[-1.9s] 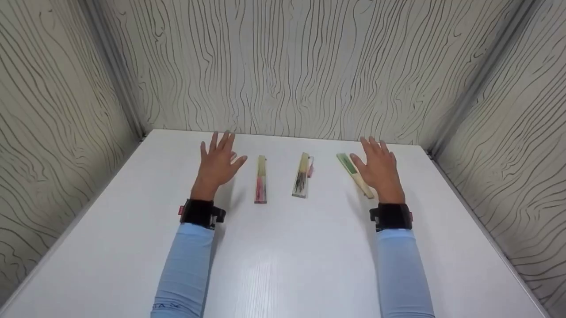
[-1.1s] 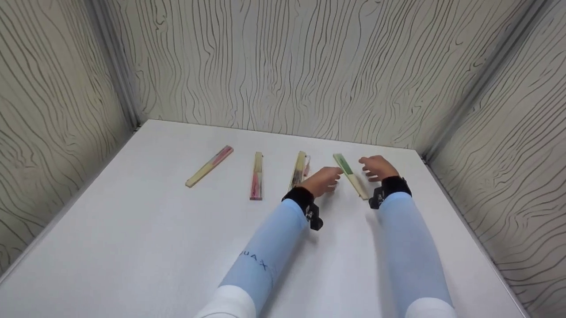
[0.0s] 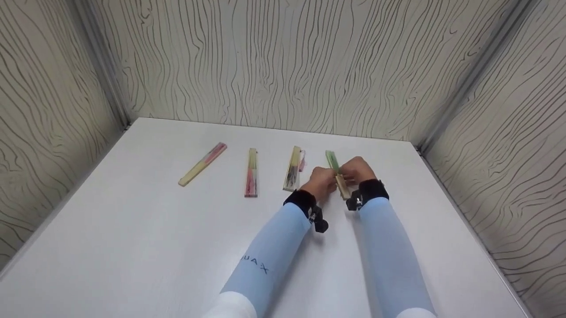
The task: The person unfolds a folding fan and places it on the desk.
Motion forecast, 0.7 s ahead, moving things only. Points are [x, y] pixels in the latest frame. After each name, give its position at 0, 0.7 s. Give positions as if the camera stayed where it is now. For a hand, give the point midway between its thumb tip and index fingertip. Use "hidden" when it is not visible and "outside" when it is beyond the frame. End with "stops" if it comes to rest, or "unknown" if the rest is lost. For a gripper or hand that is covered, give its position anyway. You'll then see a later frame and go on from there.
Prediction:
green folding fan: [338, 174] [329, 159]
left hand: [344, 182] [329, 165]
right hand: [346, 181] [337, 163]

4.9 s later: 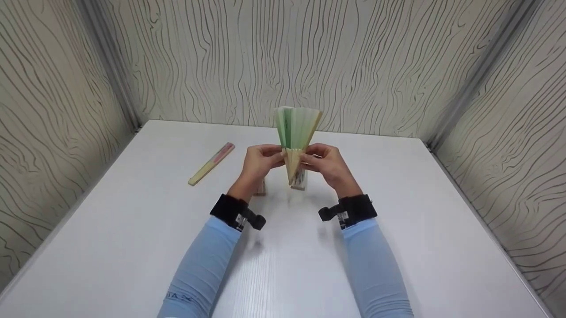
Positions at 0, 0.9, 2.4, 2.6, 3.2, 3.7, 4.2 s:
green folding fan: [295, 141] [296, 136] [296, 129] [296, 128] [295, 126] [295, 125] [294, 119]
left hand: [293, 158] [291, 156] [285, 151] [285, 151] [283, 150] [282, 149] [277, 148]
right hand: [306, 161] [310, 158] [316, 153] [316, 152] [318, 150] stops

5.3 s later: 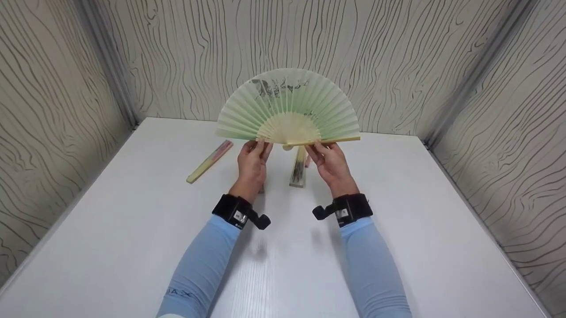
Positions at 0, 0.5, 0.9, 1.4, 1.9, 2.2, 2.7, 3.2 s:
green folding fan: [288, 108] [288, 109] [311, 109] [358, 136] [372, 159] [383, 162] [393, 163] hidden
left hand: [269, 144] [268, 145] [292, 143] [342, 152] [350, 169] [363, 166] [348, 162] [344, 157]
right hand: [324, 144] [323, 147] [345, 143] [391, 163] [402, 182] [411, 183] [416, 184] unknown

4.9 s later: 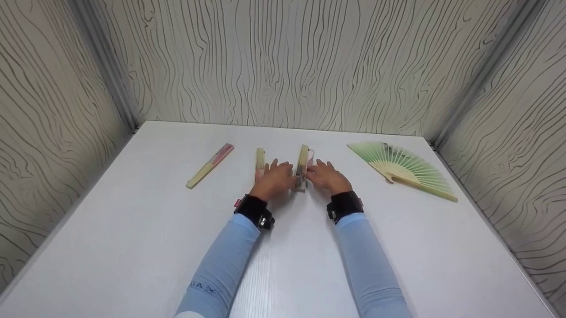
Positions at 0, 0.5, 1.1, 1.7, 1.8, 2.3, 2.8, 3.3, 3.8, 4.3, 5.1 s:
white floral folding fan with pink tassel: [302, 168] [300, 165] [299, 162] [299, 151] [299, 149] [296, 149] [286, 144] [292, 141] stops
left hand: [303, 180] [306, 186] [303, 173] [297, 155] [297, 154] [301, 158] [294, 152] stops
right hand: [313, 176] [306, 182] [309, 173] [304, 161] [303, 157] [303, 149] [295, 146] [300, 149] stops

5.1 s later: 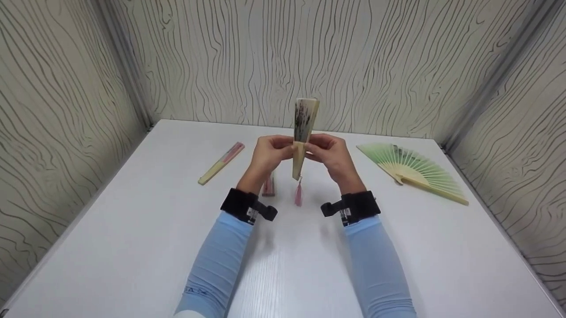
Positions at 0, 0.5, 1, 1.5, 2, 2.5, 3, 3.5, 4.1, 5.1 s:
white floral folding fan with pink tassel: [302, 139] [302, 137] [301, 134] [301, 131] [302, 128] [302, 126] [302, 122] [301, 120] [299, 114] [294, 105]
left hand: [303, 151] [300, 151] [299, 151] [297, 149] [294, 148] [293, 147] [290, 145] [287, 143] [283, 141] [275, 143]
right hand: [310, 149] [312, 150] [315, 149] [318, 147] [323, 146] [325, 146] [328, 144] [329, 144] stops

